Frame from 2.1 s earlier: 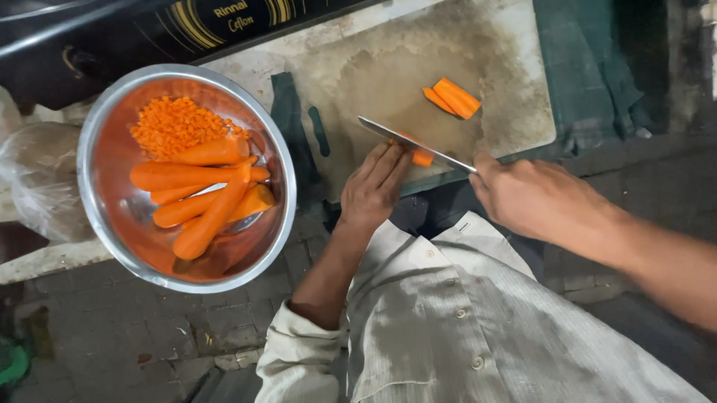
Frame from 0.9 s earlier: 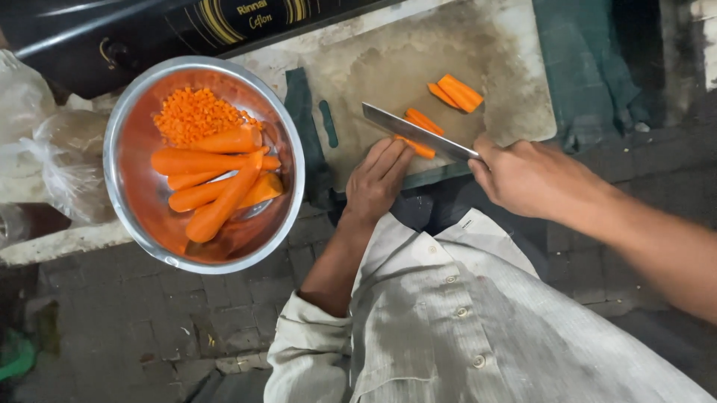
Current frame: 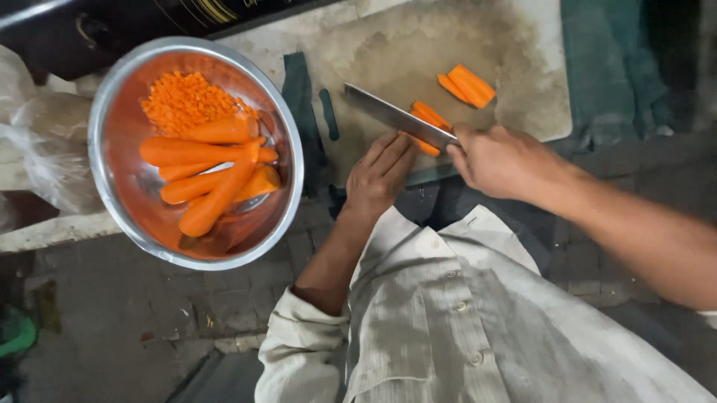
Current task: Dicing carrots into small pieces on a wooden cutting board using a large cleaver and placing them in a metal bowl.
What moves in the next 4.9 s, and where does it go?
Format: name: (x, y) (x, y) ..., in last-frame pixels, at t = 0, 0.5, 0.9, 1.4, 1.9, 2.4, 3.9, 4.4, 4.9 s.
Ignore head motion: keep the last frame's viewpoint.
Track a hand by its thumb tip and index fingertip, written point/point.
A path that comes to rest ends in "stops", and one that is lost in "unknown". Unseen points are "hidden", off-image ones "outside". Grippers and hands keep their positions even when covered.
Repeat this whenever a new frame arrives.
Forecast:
large steel cleaver: (406, 121) (429, 135) (420, 134) (405, 124) (489, 75) (516, 107) (433, 129) (443, 123) (425, 104)
bunch of carrot strips: (428, 129) (428, 134) (425, 130) (423, 125) (426, 138) (435, 136) (413, 134) (410, 139) (410, 131)
left hand: (413, 154)/(418, 145) (409, 154)/(419, 147) (404, 154)/(416, 151) (403, 146)/(414, 143) (415, 160)/(414, 158) (427, 147)/(444, 118) (421, 148)/(402, 123) (422, 158)/(399, 123) (418, 146)/(410, 137)
right hand: (451, 153)/(466, 154) (482, 168)/(491, 170) (476, 170)/(491, 163) (453, 154)/(467, 151) (531, 131)/(554, 142) (543, 163)/(568, 172) (468, 185)/(482, 186) (476, 172)/(492, 174) (474, 162)/(485, 163)

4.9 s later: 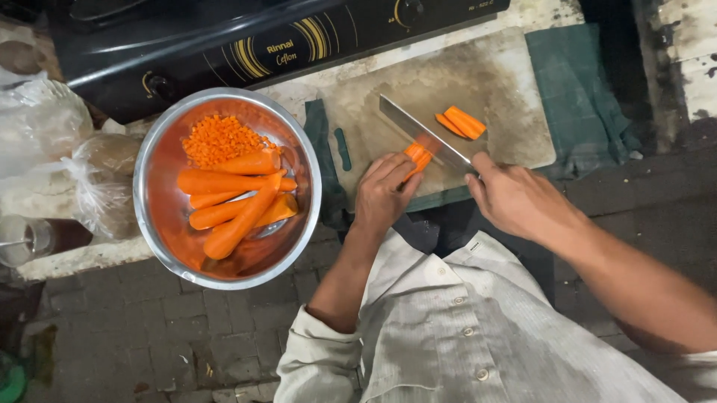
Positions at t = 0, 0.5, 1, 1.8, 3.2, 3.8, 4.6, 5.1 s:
large steel cleaver: (428, 134) (417, 138) (404, 130) (403, 127) (402, 128) (389, 120) (402, 130) (390, 117)
left hand: (423, 172)/(416, 164) (421, 168)/(414, 163) (418, 165)/(412, 162) (416, 168)/(411, 164) (411, 163)/(407, 163) (416, 175)/(412, 167) (411, 169)/(404, 168) (412, 172)/(404, 172)
right hand: (472, 181)/(483, 183) (467, 186)/(476, 190) (450, 168)/(465, 174) (442, 170)/(462, 171) (440, 167)/(457, 168) (428, 157)/(442, 154) (443, 170)/(459, 172) (430, 147)/(442, 155)

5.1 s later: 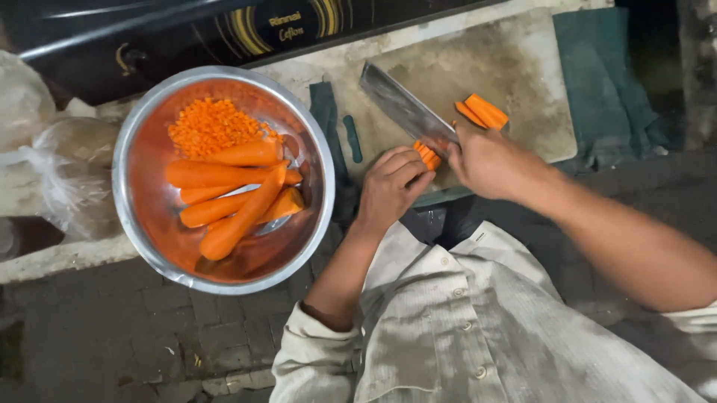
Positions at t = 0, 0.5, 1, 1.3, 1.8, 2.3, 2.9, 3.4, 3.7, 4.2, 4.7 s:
large steel cleaver: (410, 109) (420, 124) (412, 120) (407, 113) (419, 125) (415, 126) (416, 129) (415, 131) (400, 118) (408, 135) (410, 133)
bunch of carrot strips: (427, 156) (427, 160) (422, 158) (422, 162) (426, 168) (422, 159) (418, 146) (416, 144) (419, 158) (425, 166) (426, 142)
left hand: (434, 169)/(426, 169) (431, 172)/(426, 173) (429, 169)/(422, 170) (430, 173)/(425, 171) (428, 182)/(425, 177) (424, 171)/(420, 174) (418, 162)/(415, 164) (418, 162)/(414, 165) (422, 171)/(419, 172) stops
right hand: (454, 143)/(465, 151) (465, 169)/(478, 166) (451, 168)/(467, 168) (448, 160)/(463, 160) (463, 155)/(487, 159) (461, 164)/(479, 176) (459, 176)/(473, 179) (455, 180)/(472, 172) (443, 164)/(456, 162) (455, 181)/(470, 180) (453, 181)/(467, 180)

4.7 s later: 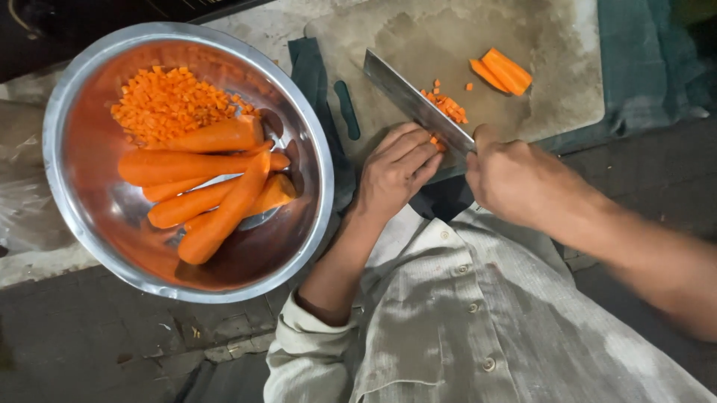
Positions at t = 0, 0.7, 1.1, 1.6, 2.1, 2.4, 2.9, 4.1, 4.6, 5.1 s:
large steel cleaver: (420, 104) (410, 95) (420, 112) (414, 103) (405, 88) (414, 105) (414, 109) (411, 115) (409, 113) (402, 101)
bunch of carrot strips: (444, 118) (437, 133) (434, 124) (442, 114) (427, 126) (434, 133) (443, 105) (438, 97) stops
left hand: (445, 153)/(439, 149) (445, 165)/(443, 160) (440, 164)/(438, 161) (439, 155)/(437, 151) (441, 162)/(438, 158) (440, 164)/(441, 162) (436, 160)/(439, 157) (435, 168)/(442, 165) (431, 160)/(434, 156) (431, 161)/(431, 158)
right hand: (474, 162)/(488, 159) (469, 139)/(480, 136) (480, 164)/(493, 164) (468, 159)/(485, 162) (457, 135)/(468, 132) (471, 149)/(480, 144) (467, 163)/(481, 160) (474, 162)/(485, 166) (467, 164)/(476, 168) (451, 157)/(465, 156)

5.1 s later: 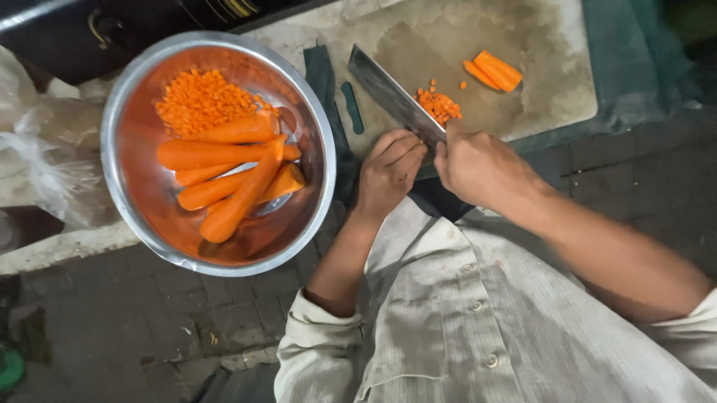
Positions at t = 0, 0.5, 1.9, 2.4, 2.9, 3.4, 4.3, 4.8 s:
large steel cleaver: (398, 96) (416, 94) (570, 117) (551, 117) (505, 116) (456, 120) (285, 203) (481, 115)
bunch of carrot strips: (438, 106) (429, 125) (429, 125) (429, 125) (452, 103) (438, 94) (224, 120) hidden
left hand: (424, 149)/(424, 146) (433, 156)/(433, 150) (477, 178)/(458, 104) (479, 147)/(420, 80) (506, 110)/(451, 59) (466, 90)/(438, 61) (137, 134)/(143, 113) (168, 74)/(175, 66)
right hand: (442, 145)/(457, 146) (472, 136)/(481, 121) (648, 176)/(664, 152) (611, 170)/(598, 139) (543, 174)/(531, 142) (473, 180)/(467, 151) (368, 243)/(329, 208) (545, 186)/(525, 148)

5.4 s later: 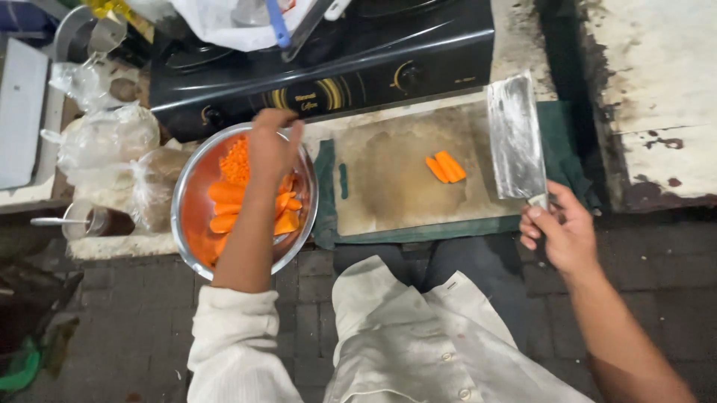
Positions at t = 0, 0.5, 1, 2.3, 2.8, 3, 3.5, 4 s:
large steel cleaver: (518, 141) (526, 116) (501, 123) (429, 195) (418, 198) (411, 196) (409, 198) (418, 194)
stack of carrot slabs: (446, 168) (454, 171) (411, 184) (408, 202) (406, 204) (408, 204) (403, 205) (401, 205)
left hand: (298, 121)/(296, 116) (446, 169)/(460, 166) (411, 186)/(405, 178) (422, 216)/(404, 186) (400, 204)/(404, 194) (400, 203)/(400, 196) (390, 204)/(393, 194) (390, 208)/(394, 207)
right hand: (530, 210)/(534, 185) (509, 180)/(523, 164) (497, 186)/(508, 168) (459, 248)/(453, 228) (455, 247)/(443, 226) (449, 243)/(440, 222) (453, 245)/(441, 226) (450, 234)/(465, 228)

